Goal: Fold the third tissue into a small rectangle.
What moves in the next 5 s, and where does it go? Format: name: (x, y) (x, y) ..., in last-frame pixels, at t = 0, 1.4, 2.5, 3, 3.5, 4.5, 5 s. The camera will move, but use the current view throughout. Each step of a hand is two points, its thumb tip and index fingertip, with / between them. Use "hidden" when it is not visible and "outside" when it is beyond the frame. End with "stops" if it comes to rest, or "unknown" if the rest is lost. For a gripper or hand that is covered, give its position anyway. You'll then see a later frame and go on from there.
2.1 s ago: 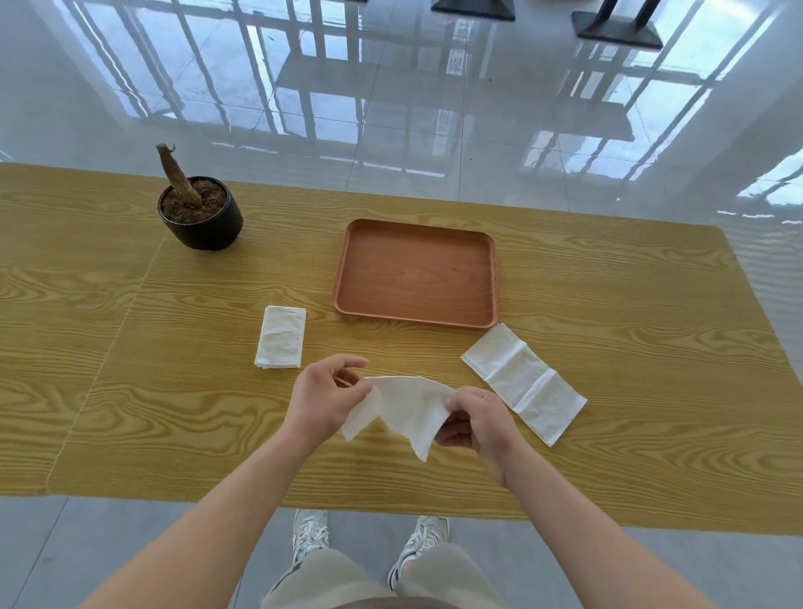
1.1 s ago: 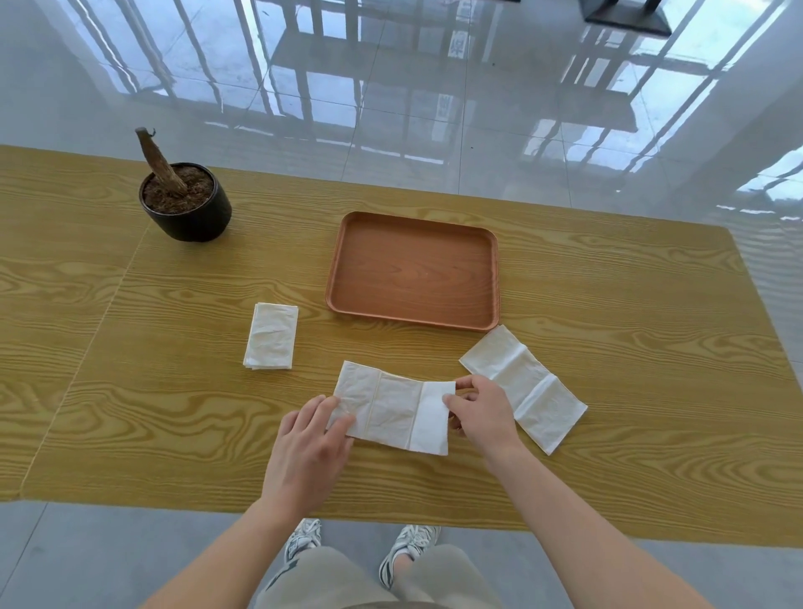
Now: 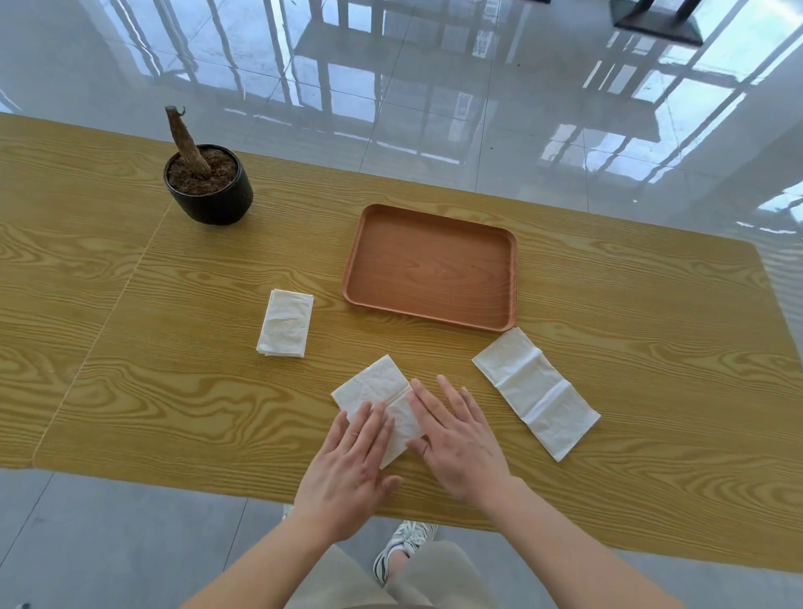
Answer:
white paper tissue: (380, 399) (396, 410) (397, 413) (404, 428) (401, 436) stops
left hand: (397, 473)/(383, 419) (384, 457)/(376, 454) (373, 374)/(371, 372) (376, 419)/(378, 416) (357, 462)/(362, 460) (371, 455)/(359, 419) (355, 451)/(344, 424)
right hand: (409, 438)/(413, 392) (407, 489)/(418, 444) (427, 383)/(426, 376) (438, 408)/(430, 405) (445, 446)/(438, 451) (428, 435)/(433, 402) (420, 421)/(426, 423)

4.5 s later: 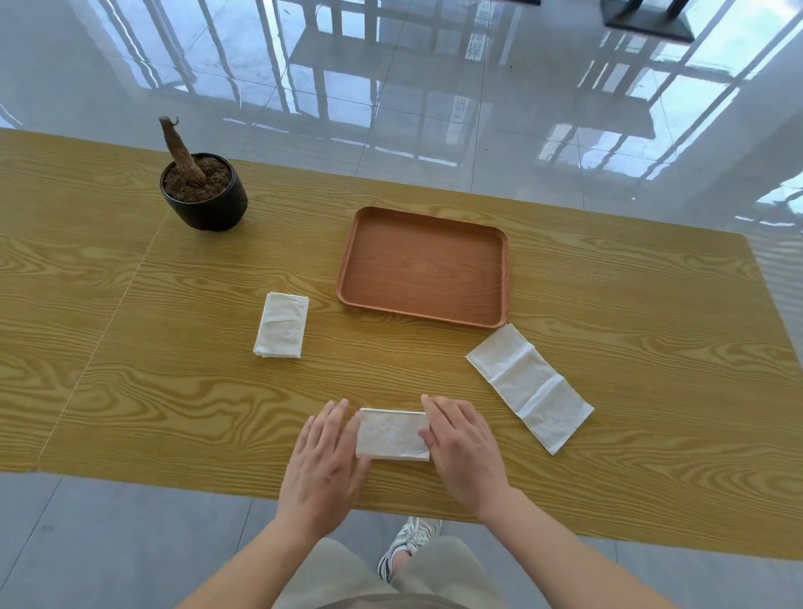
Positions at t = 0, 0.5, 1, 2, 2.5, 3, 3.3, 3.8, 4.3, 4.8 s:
white paper tissue: (391, 434) (392, 435) (392, 436) (356, 387) (298, 347) (282, 320) stops
left hand: (367, 451)/(355, 417) (351, 449)/(340, 423) (348, 445)/(343, 420) (350, 409)/(350, 415) (286, 365)/(285, 371) (262, 331)/(264, 333) (261, 328)/(264, 327) (261, 330)/(262, 332) (261, 334)/(257, 329) (258, 337)/(262, 337)
right hand: (422, 431)/(428, 399) (415, 418)/(420, 420) (419, 429)/(420, 431) (375, 409)/(380, 412) (314, 372)/(320, 370) (292, 343)/(298, 344) (292, 341)/(297, 342) (294, 340)/(299, 340) stops

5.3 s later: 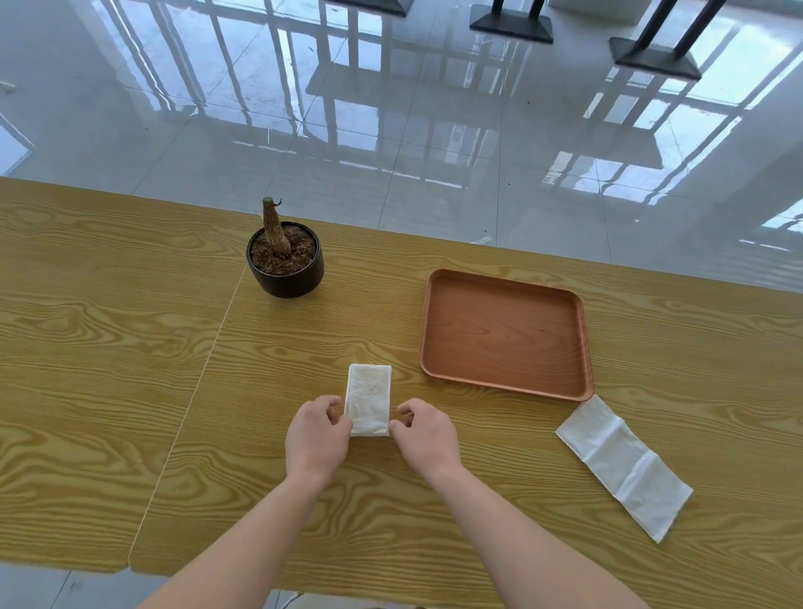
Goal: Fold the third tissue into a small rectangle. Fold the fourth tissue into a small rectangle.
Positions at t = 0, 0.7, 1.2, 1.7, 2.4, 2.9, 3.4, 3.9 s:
white paper tissue: (624, 466) (624, 466) (624, 466) (636, 458) (637, 469) (585, 473) (515, 482) (518, 485)
left hand: (347, 416)/(343, 403) (453, 433)/(446, 416) (546, 447)/(545, 431) (551, 450)/(563, 454) (591, 464)/(587, 465) (524, 426)/(536, 415) (462, 439)/(449, 421) (518, 541)/(508, 484)
right hand: (398, 417)/(400, 410) (503, 442)/(504, 435) (619, 467)/(616, 451) (621, 500)/(632, 469) (632, 518)/(633, 487) (631, 466)/(629, 454) (564, 461)/(567, 444) (565, 492)/(570, 465)

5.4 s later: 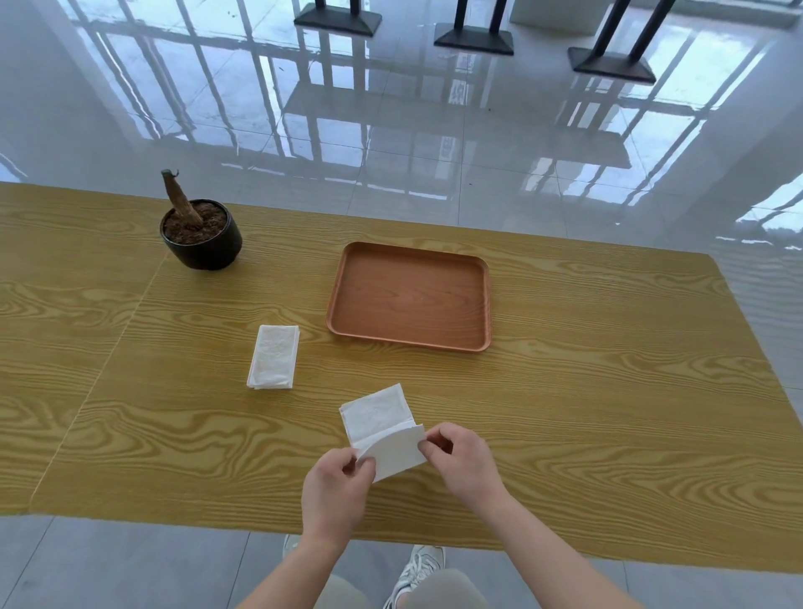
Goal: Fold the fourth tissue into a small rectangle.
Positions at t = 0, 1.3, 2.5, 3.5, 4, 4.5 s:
left hand: (364, 460)/(358, 483) (392, 518)/(372, 460) (368, 508)/(361, 475) (356, 408)/(338, 396) (356, 419)/(342, 390) (361, 403)/(341, 387)
right hand: (420, 442)/(422, 450) (402, 491)/(407, 435) (403, 490)/(411, 442) (404, 398)/(410, 393) (402, 390)/(405, 394) (406, 390)/(408, 392)

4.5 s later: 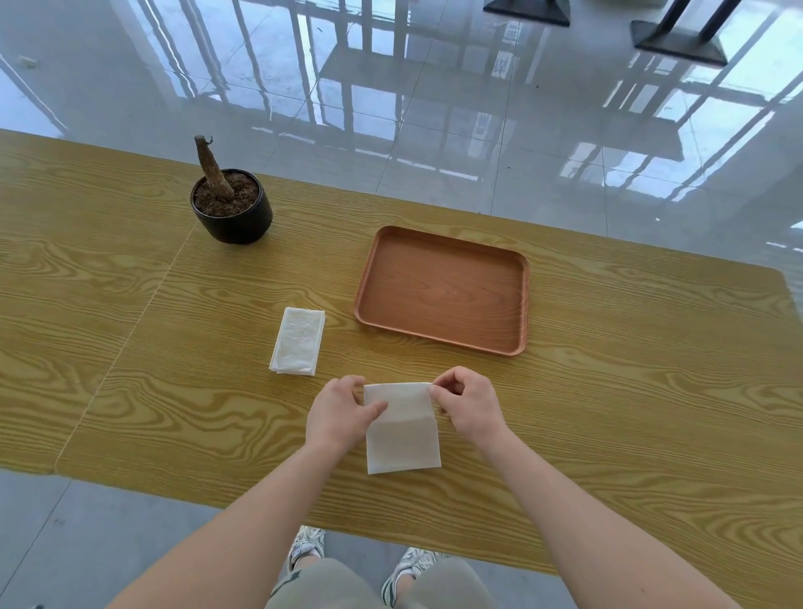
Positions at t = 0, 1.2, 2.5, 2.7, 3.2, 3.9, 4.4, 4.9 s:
white paper tissue: (403, 427) (402, 445) (404, 448) (405, 448) (398, 450) (376, 396) (306, 346) (299, 336)
left hand: (384, 399)/(364, 378) (360, 466)/(367, 462) (404, 512)/(386, 442) (404, 508)/(386, 440) (374, 462)/(372, 440) (374, 422)/(376, 426) (294, 362)/(290, 360) (280, 346)/(281, 346)
right hand: (432, 390)/(435, 393) (430, 450)/(426, 449) (407, 486)/(421, 422) (409, 477)/(422, 417) (420, 434)/(423, 435) (395, 419)/(405, 419) (320, 371)/(328, 375) (310, 357)/(316, 362)

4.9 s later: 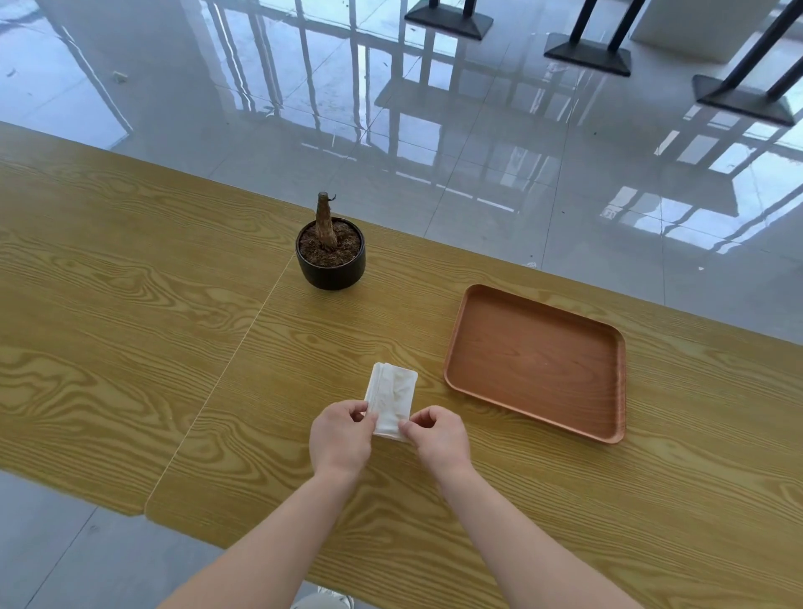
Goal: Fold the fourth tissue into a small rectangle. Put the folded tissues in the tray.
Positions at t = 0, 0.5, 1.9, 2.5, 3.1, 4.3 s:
white paper tissue: (393, 399) (390, 398) (385, 403) (383, 406) (385, 406) (421, 392)
stack of folded white tissues: (386, 401) (386, 401) (385, 403) (382, 407) (385, 406) (421, 392)
left hand: (374, 408)/(374, 408) (370, 403)/(372, 403) (375, 431)/(377, 446) (365, 416)/(345, 405) (371, 414)/(360, 415) (396, 390)/(396, 386)
right hand: (402, 422)/(408, 428) (398, 420)/(404, 426) (408, 380)/(417, 382) (407, 405)/(424, 408) (411, 412)/(423, 414) (438, 416)/(449, 407)

